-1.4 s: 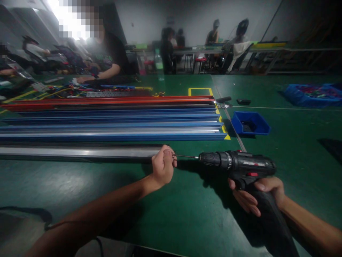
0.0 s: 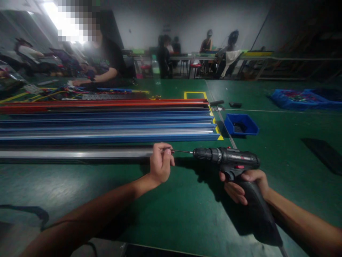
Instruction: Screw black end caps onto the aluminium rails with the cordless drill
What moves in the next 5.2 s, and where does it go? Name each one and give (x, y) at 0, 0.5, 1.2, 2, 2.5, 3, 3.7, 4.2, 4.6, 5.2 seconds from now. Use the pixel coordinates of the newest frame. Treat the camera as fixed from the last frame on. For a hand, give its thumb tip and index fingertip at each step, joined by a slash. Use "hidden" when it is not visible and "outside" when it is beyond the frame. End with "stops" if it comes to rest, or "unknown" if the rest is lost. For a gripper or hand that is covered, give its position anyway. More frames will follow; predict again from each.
silver aluminium rail with black edges: (81, 153) (87, 154) (85, 155) (84, 155) (95, 153) (93, 155) (78, 158) (84, 156) (91, 154) (96, 151)
right hand: (244, 176)/(222, 177) (245, 177)/(222, 178) (243, 177)/(221, 179) (243, 177)/(221, 177) (244, 177)/(222, 177) (244, 179)/(223, 178) (239, 177)/(219, 176) (235, 168)/(220, 174) stops

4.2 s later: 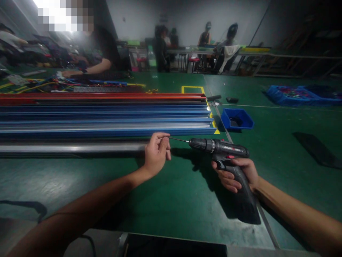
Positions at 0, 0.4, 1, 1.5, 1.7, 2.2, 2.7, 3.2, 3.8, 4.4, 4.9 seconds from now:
black cordless drill: (229, 159) (228, 160) (229, 160) (228, 159) (229, 158) (231, 156) (228, 156) (225, 159) (224, 159) (222, 158) (221, 154)
silver aluminium rail with black edges: (77, 148) (84, 146) (90, 144) (88, 145) (85, 146) (82, 147) (79, 147) (86, 151) (91, 151) (91, 151) (85, 152)
left hand: (168, 139)/(168, 137) (168, 138)/(169, 137) (168, 139)/(169, 138) (168, 138)/(169, 140) (171, 139)/(171, 137) (157, 127)/(161, 125) (165, 140)/(161, 145) (165, 144)/(157, 150) (165, 143)/(160, 150) stops
right hand: (230, 160)/(216, 166) (231, 163)/(215, 167) (229, 162)/(215, 167) (231, 160)/(220, 166) (232, 159)/(221, 165) (232, 156)/(220, 160) (228, 160)/(217, 162) (226, 164)/(215, 166) (226, 164)/(214, 165) (223, 163)/(213, 165) (223, 157)/(212, 162)

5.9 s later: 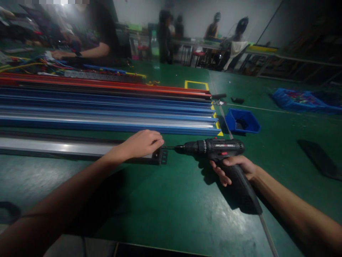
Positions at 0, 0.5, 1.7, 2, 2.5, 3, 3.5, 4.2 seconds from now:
silver aluminium rail with black edges: (77, 148) (76, 149) (75, 149) (69, 149) (73, 150) (75, 149) (78, 148) (79, 149)

